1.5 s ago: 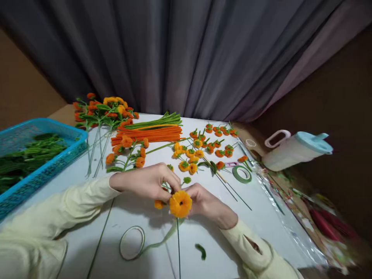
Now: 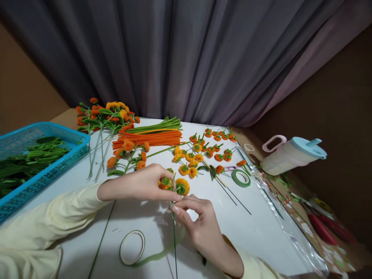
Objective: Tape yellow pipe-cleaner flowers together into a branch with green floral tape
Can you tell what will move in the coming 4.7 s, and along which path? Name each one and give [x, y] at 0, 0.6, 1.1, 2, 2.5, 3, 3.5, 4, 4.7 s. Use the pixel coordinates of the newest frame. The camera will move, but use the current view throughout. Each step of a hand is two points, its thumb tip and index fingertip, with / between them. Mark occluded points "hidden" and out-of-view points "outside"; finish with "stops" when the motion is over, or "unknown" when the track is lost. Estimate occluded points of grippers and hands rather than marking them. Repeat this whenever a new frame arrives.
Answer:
yellow pipe-cleaner flower branch: [174, 201] [174, 210] [181, 213] [191, 204] [179, 198] [173, 196] [172, 201] [172, 206] [172, 206]
thin green floral tape roll: [132, 247] [132, 247] [132, 247] [191, 228] [204, 230] stops
left hand: [181, 200]/[170, 198] [182, 212]/[174, 211] [184, 220]/[178, 224] [187, 237]/[194, 224] [175, 157]/[175, 162] [180, 183]/[177, 191] [172, 200]/[178, 197] [172, 203]/[172, 206] [176, 207]/[179, 206]
right hand: [174, 205]/[169, 218] [169, 218]/[172, 220] [170, 219]/[177, 222] [189, 198]/[190, 203] [176, 193]/[175, 203] [172, 195]/[173, 208] [169, 206]/[169, 212] [171, 219]/[172, 219] [169, 215]/[176, 223]

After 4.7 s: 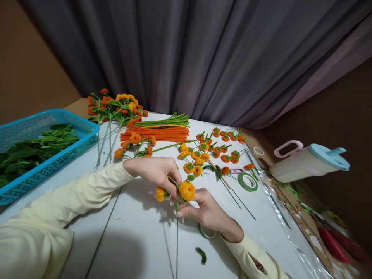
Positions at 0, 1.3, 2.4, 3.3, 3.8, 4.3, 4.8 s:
yellow pipe-cleaner flower branch: [177, 203] [180, 206] [179, 203] [187, 197] [183, 190] [178, 190] [177, 191]
left hand: [182, 204]/[184, 204] [185, 208]/[185, 208] [189, 204]/[184, 197] [178, 215]/[174, 221] [186, 189]/[184, 195] [182, 189]/[176, 198] [183, 191]/[173, 199]
right hand: [174, 211]/[179, 220] [177, 222]/[176, 215] [176, 215]/[177, 213] [185, 200]/[184, 203] [181, 196]/[179, 200] [182, 204]/[182, 197] [189, 191]/[191, 180]

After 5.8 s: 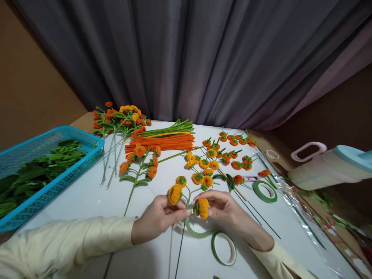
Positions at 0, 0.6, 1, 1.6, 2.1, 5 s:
left hand: [191, 212]/[182, 219] [191, 215]/[189, 222] [190, 212]/[186, 223] [189, 209]/[172, 225] [191, 211]/[170, 221] [188, 212]/[177, 214]
right hand: [205, 212]/[197, 201] [203, 214]/[200, 207] [207, 216]/[198, 199] [187, 229]/[186, 234] [185, 226]/[179, 227] unknown

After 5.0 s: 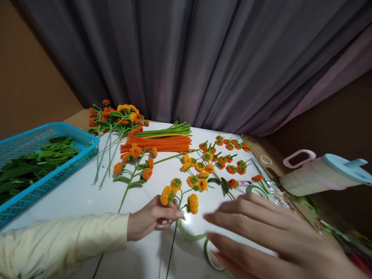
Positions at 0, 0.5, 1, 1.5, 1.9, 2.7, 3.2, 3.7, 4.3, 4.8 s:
yellow pipe-cleaner flower branch: [179, 211] [179, 210] [179, 210] [179, 213] [178, 212] [176, 218] [179, 227] [177, 220] [177, 220] [176, 218]
left hand: [182, 215]/[171, 217] [180, 218]/[169, 214] [181, 221]/[168, 216] [184, 217]/[170, 221] [182, 213]/[176, 221] [184, 219]/[180, 220] [188, 230]/[185, 230] [185, 228]/[181, 219] [170, 223]/[172, 237] [178, 217]/[177, 221]

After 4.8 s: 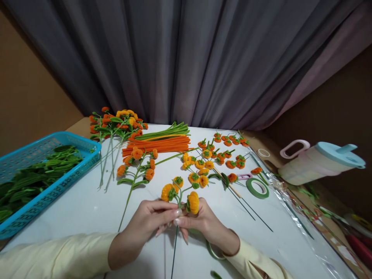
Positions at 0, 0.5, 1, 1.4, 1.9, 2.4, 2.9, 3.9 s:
left hand: [181, 211]/[181, 215] [183, 210]/[175, 220] [182, 208]/[174, 217] [182, 209]/[174, 215] [183, 213]/[171, 214] [179, 211]/[173, 218] [179, 213]/[171, 216] [181, 213]/[178, 233]
right hand: [174, 222]/[179, 234] [172, 224]/[175, 234] [171, 222]/[177, 234] [172, 221]/[171, 229] [169, 219]/[175, 237] [166, 224]/[180, 246] [167, 219]/[177, 239] [168, 229]/[169, 239]

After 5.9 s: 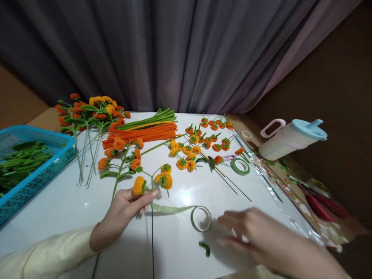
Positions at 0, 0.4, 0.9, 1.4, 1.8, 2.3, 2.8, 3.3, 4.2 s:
green pipe-cleaner leaf: [205, 248] [205, 235] [180, 201] [163, 196] [161, 197] stops
left hand: [156, 193]/[141, 210] [157, 191]/[145, 209] [160, 189]/[138, 210] [160, 191]/[145, 208] [161, 191]/[159, 202] [162, 195]/[161, 204] [162, 194]/[159, 204] [162, 191]/[152, 207] [162, 193]/[154, 202]
right hand: [223, 234]/[224, 235] [209, 231]/[198, 236] [182, 200]/[178, 197] [177, 197]/[163, 199] [172, 198]/[161, 199] [168, 198]/[160, 200] [149, 217]/[155, 203] [176, 204]/[160, 197] [181, 203]/[163, 201]

